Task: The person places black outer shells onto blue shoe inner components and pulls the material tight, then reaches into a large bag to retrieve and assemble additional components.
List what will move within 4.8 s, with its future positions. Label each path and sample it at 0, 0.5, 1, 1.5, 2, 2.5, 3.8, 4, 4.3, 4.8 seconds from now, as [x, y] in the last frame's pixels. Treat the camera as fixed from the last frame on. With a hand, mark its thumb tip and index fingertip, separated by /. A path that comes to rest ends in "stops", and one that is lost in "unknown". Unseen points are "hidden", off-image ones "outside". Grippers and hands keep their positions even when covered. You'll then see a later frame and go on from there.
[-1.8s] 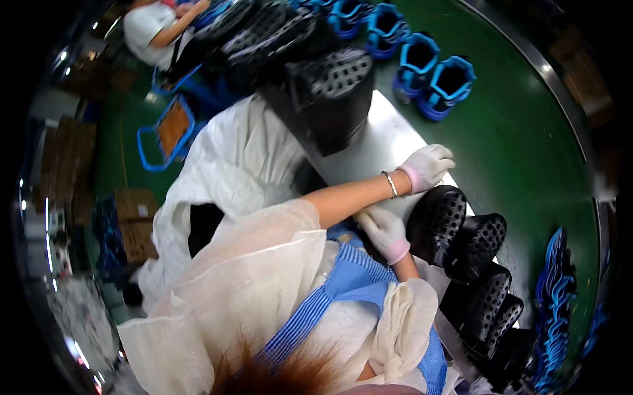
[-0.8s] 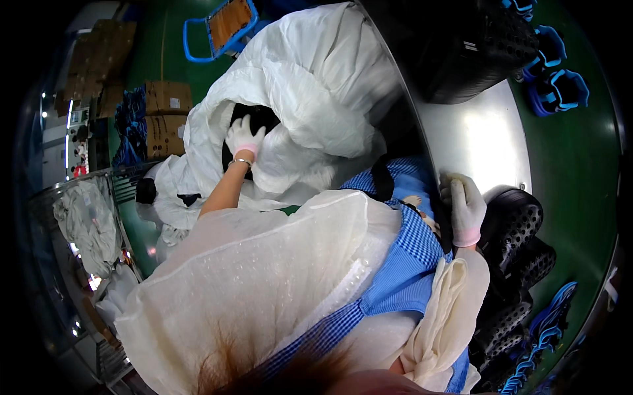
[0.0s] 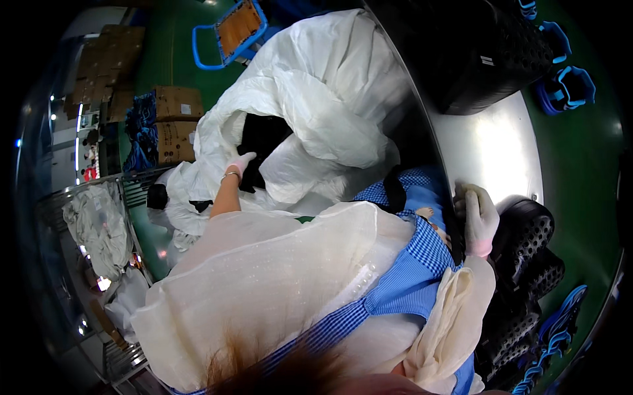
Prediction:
stack of black perforated shells: [255, 160] [260, 146] [250, 94] [402, 128] [546, 279] [548, 301] [547, 290] stops
left hand: [261, 148]/[250, 147] [253, 142]/[235, 132] [225, 89]/[229, 82] [352, 90]/[362, 69] [544, 132]/[553, 141] [558, 273]/[565, 261] [277, 136]/[274, 134] [286, 138]/[281, 134] [287, 156]/[281, 150] [285, 156]/[281, 153]
right hand: [472, 192]/[464, 185] [472, 190]/[464, 185] [472, 189]/[465, 184] [469, 215]/[464, 153] [512, 347]/[567, 309] [509, 317]/[551, 322] [450, 205]/[451, 191] [462, 197]/[457, 187] [465, 195]/[459, 185] [467, 194]/[462, 183]

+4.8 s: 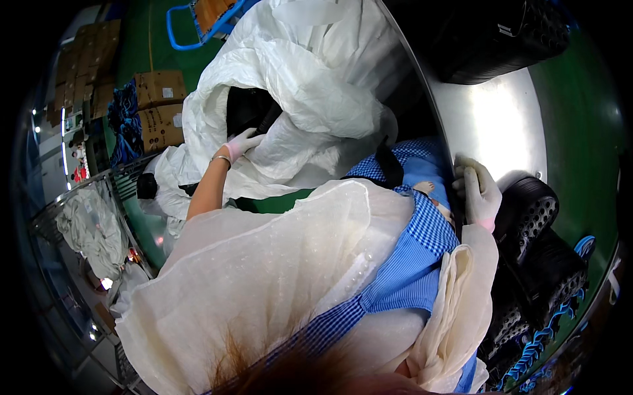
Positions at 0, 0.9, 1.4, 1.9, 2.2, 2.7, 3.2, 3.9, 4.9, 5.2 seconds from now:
stack of black perforated shells: [249, 118] [249, 116] [203, 90] [337, 49] [401, 87] [455, 119] [469, 135] [468, 137] [253, 90] [259, 88]
left hand: [265, 137]/[261, 133] [253, 139]/[255, 150] [183, 88]/[181, 80] [281, 34]/[314, 39] [365, 51]/[388, 61] [431, 68]/[442, 56] [498, 70]/[473, 74] [474, 90]/[463, 86] [234, 101]/[226, 83] [274, 104]/[263, 76]
right hand: [468, 170]/[462, 157] [459, 169]/[454, 159] [459, 167]/[455, 157] [459, 166]/[454, 156] [451, 181]/[490, 134] [459, 180]/[521, 150] [502, 178]/[486, 156] [466, 190]/[488, 177] [451, 139]/[449, 132] [456, 142]/[454, 136]

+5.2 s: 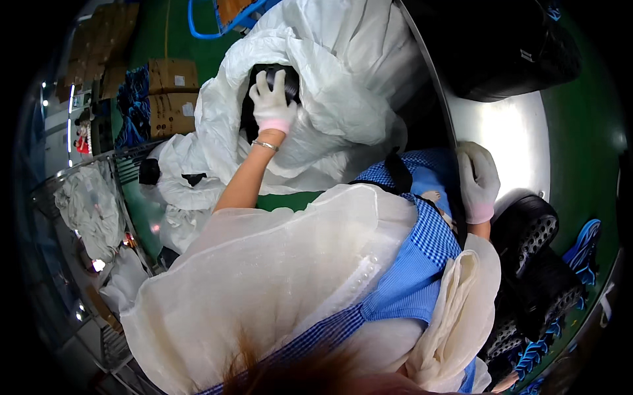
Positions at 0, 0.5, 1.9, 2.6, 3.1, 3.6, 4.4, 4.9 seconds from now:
stack of black perforated shells: [275, 84] [267, 99] stops
stack of black perforated shells: hidden hidden [239, 87] [218, 117] [220, 113] [357, 63] [540, 258] [539, 253]
left hand: [289, 101]/[281, 72] [237, 92]/[242, 89] [240, 76]/[230, 76] [227, 115]/[232, 109] [208, 114]/[215, 114] [315, 41]/[322, 22] [554, 210]/[550, 186] [559, 239]/[560, 224]
right hand: [464, 155]/[463, 149] [467, 154]/[466, 148] [478, 156]/[477, 151] [474, 156]/[472, 148] [469, 153]/[470, 147] [451, 157]/[458, 130] [507, 225]/[504, 190] [476, 172]/[461, 156]

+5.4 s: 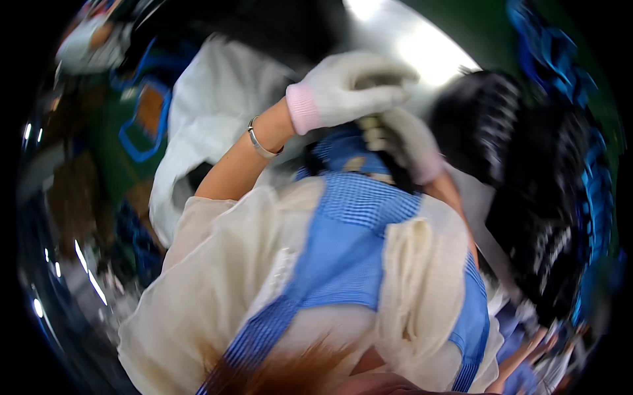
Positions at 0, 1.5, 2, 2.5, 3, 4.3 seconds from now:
stack of black perforated shells: hidden [221, 178] [223, 171] [211, 193] [199, 213] [539, 149]
left hand: [393, 92]/[404, 76] [222, 181]/[222, 193] [221, 179]/[225, 182] [203, 190]/[205, 192] [188, 217]/[190, 211] [477, 94]/[506, 100]
right hand: [387, 112]/[366, 113] [398, 97]/[387, 98] [397, 100]/[387, 99] [384, 107]/[375, 107] [375, 109]/[362, 109] [526, 193]/[580, 127]

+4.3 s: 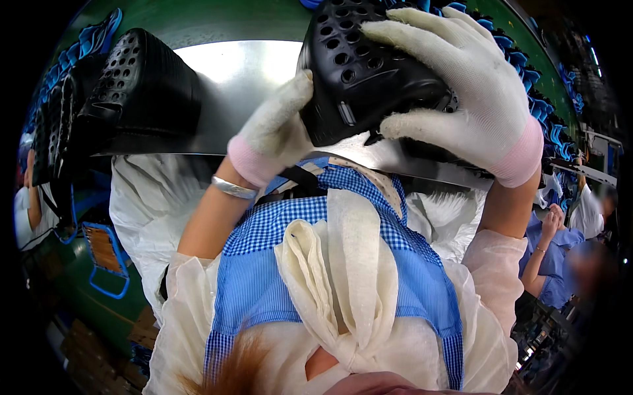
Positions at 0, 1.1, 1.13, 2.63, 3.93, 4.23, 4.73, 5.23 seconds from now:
stack of black perforated shells: [364, 69] [356, 71] [355, 72] [343, 74] [336, 84] stops
single black perforated shell: hidden hidden hidden hidden [554, 109] [554, 109] [544, 133] [543, 137]
left hand: [300, 76]/[336, 58] [330, 96]/[286, 43] [329, 94]/[282, 40] [300, 32]/[298, 18] outside outside [316, 2]/outside outside
right hand: [394, 109]/[382, 20] [411, 132]/[389, 58] [407, 130]/[385, 58] [357, 162]/[360, 143] [469, 106]/[468, 70] [550, 152]/[549, 145] [537, 175]/[544, 158] [542, 178]/[550, 165]

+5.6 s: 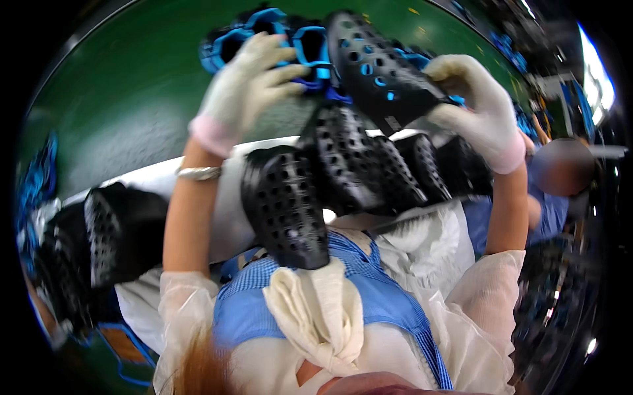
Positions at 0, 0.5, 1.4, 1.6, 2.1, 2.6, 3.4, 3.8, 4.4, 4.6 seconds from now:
single black perforated shell: [381, 74] [223, 88] hidden hidden hidden hidden hidden hidden hidden hidden
single black perforated shell: hidden hidden hidden hidden hidden [473, 162] [473, 162] [473, 164] [513, 163] [454, 83]
blue and black shoe: [228, 51] [228, 51] [229, 70] [228, 71] [221, 74] [205, 62] [166, 70] stops
blue and black shoe: [267, 26] [267, 26] [267, 26] [267, 26] [267, 26] [267, 26] [224, 47] [210, 49] [227, 76] [234, 79]
left hand: [260, 42]/[286, 42] [187, 60]/[203, 60] [267, 105]/[259, 104] [263, 104]/[258, 102] [261, 102]/[251, 104] [230, 70]/[216, 81] [210, 69]/[222, 36] [219, 68]/[209, 60] [237, 92]/[227, 81] [257, 65]/[251, 45]
right hand: [431, 110]/[430, 70] [232, 99]/[253, 92] [251, 73]/[252, 73] [240, 66]/[240, 66] [237, 67]/[241, 62] [309, 41]/[321, 42] [515, 173]/[517, 172] [484, 195]/[495, 184] [512, 188]/[524, 180] [472, 124]/[488, 97]

